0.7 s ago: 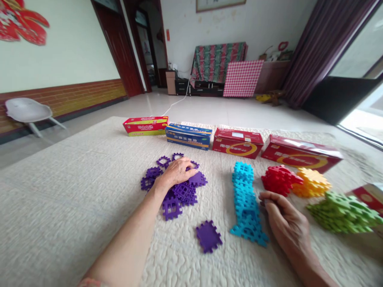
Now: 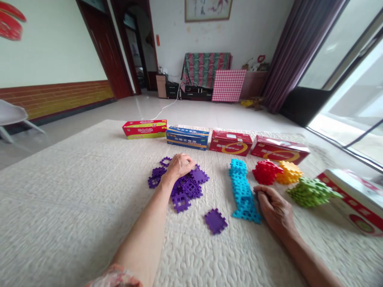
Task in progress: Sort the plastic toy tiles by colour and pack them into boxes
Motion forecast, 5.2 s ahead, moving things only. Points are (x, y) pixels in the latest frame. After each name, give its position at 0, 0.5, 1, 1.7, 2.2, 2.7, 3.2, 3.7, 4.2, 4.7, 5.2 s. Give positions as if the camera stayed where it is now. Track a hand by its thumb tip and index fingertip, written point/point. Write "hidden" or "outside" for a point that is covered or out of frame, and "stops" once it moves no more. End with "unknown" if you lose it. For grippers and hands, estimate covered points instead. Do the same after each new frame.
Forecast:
solid purple square tile: (215, 221) (215, 221) (215, 221) (215, 221) (212, 219) (214, 203) (218, 175) (216, 172) stops
left hand: (191, 162)/(190, 165) (179, 164)/(181, 165) (169, 167)/(172, 166) (186, 170)/(188, 168) (187, 171)/(189, 170) (187, 172)/(189, 171) (187, 171)/(189, 171) (187, 171)/(190, 169) (190, 170)/(196, 169) (193, 179)/(198, 174) (192, 179)/(197, 174)
right hand: (259, 193)/(254, 190) (259, 193)/(254, 190) (258, 193)/(253, 190) (258, 196)/(252, 194) (209, 226)/(203, 216) (210, 205)/(207, 189) (217, 182)/(210, 173) (209, 178)/(199, 168) (198, 183)/(194, 176) (199, 184)/(196, 179) (199, 185)/(198, 175)

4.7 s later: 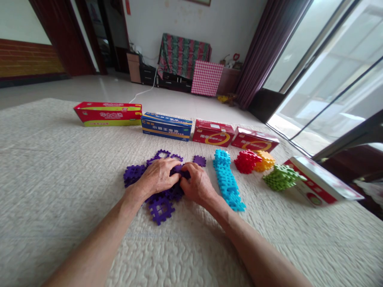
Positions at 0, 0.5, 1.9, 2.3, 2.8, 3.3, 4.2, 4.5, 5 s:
purple tile with large opening: hidden (185, 173) (187, 175) (194, 165) (197, 158) (195, 160) (199, 159) stops
left hand: (177, 173)/(182, 166) (176, 173)/(181, 167) (174, 173)/(180, 170) (175, 172)/(180, 172) (174, 173)/(180, 172) (175, 173)/(180, 172) (176, 170)/(180, 170) (175, 165)/(181, 164) (179, 162)/(177, 157)
right hand: (184, 178)/(180, 172) (184, 179)/(182, 168) (191, 181)/(184, 170) (199, 172)/(189, 161) (201, 164)/(193, 152) (198, 163)/(188, 152) (186, 198)/(179, 185) (188, 198)/(181, 186) (190, 196)/(182, 189)

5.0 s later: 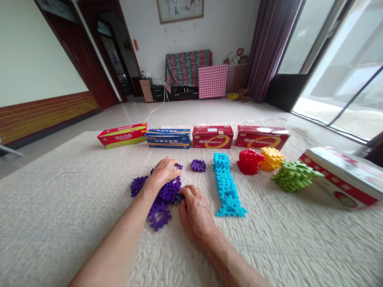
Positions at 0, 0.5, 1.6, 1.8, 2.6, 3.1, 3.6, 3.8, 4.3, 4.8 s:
pile of purple tiles: (162, 191) (162, 192) (156, 196) (158, 197) (167, 196) (166, 195) (167, 196) (167, 196) (164, 199) (164, 199)
left hand: (178, 170)/(178, 166) (176, 174)/(180, 169) (155, 165)/(158, 165) (155, 159)/(159, 161) (168, 169)/(171, 165) (160, 162)/(164, 159) (169, 164)/(175, 162) stops
right hand: (186, 202)/(177, 195) (182, 206)/(176, 192) (181, 205)/(175, 196) (183, 201)/(178, 193) (189, 196)/(184, 186) (189, 196)/(184, 185) (189, 199)/(184, 185) (187, 199)/(183, 185) (183, 193)/(178, 187) (189, 194)/(184, 186)

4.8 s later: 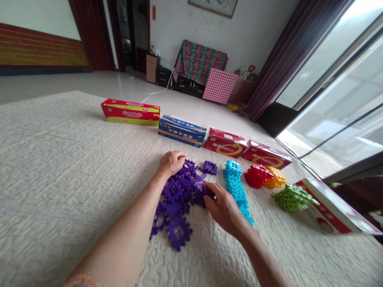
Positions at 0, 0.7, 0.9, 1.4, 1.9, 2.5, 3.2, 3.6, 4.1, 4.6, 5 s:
purple square tile: (207, 192) (206, 199) (206, 202) (210, 165) (209, 164) (209, 167) hidden hidden hidden hidden hidden
purple cut-out tile: hidden hidden (199, 173) (199, 173) (199, 173) (199, 173) (200, 173) (201, 172) (212, 163) stops
right hand: (207, 196)/(202, 186) (208, 214)/(199, 192) (209, 213)/(199, 196) (210, 169)/(207, 159) (209, 172)/(204, 158) (212, 176)/(199, 163) (203, 181)/(195, 168) (201, 176)/(194, 165) (214, 167)/(207, 156) (210, 192)/(205, 181) (210, 200)/(202, 193)

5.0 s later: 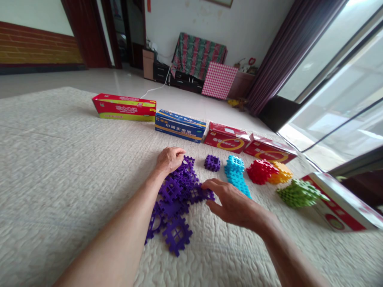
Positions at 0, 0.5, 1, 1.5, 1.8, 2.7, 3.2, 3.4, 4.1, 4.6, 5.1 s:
purple window tile: (206, 194) (211, 186) (215, 172) (214, 160) (213, 159) (213, 159) hidden hidden hidden hidden hidden
purple window tile: (194, 193) (194, 193) (194, 193) (194, 193) (195, 192) (207, 181) (215, 158) stops
purple tile with arched opening: hidden hidden hidden hidden hidden hidden hidden (189, 171) (189, 169) (205, 183) (208, 174)
left hand: (182, 154)/(186, 154) (182, 154)/(186, 154) (182, 154)/(186, 154) (182, 154)/(186, 154) (182, 153)/(185, 152) (181, 154)/(185, 152) (181, 154)/(185, 153) (181, 153)/(185, 152) (175, 149)/(179, 144) (175, 150)/(181, 146) (176, 150)/(181, 147)
right hand: (210, 199)/(202, 192) (211, 188)/(210, 178) (216, 179)/(212, 169) (216, 164)/(213, 156) (203, 187)/(198, 181) (207, 190)/(207, 176) (216, 162)/(216, 152) (214, 162)/(213, 150) (195, 165)/(187, 163) (209, 184)/(206, 175) (209, 181)/(206, 166)

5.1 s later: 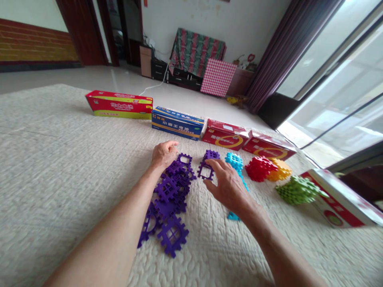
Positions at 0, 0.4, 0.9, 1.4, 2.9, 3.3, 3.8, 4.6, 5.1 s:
purple tile with arched opening: (206, 171) (213, 164) (209, 165) (209, 165) (209, 165) (209, 165) (209, 165) hidden hidden
purple window tile: hidden hidden (185, 173) (181, 171) (209, 178) (210, 178) (211, 177) (212, 167) hidden
left hand: (173, 148)/(178, 145) (174, 148)/(178, 145) (173, 148)/(179, 145) (167, 141)/(169, 136) stops
right hand: (207, 179)/(204, 164) (212, 171)/(212, 155) (205, 174)/(198, 163) (180, 170)/(176, 160) (210, 179)/(208, 171) (215, 176)/(211, 172) (217, 175)/(214, 172) (221, 167)/(214, 164) (195, 165)/(189, 167)

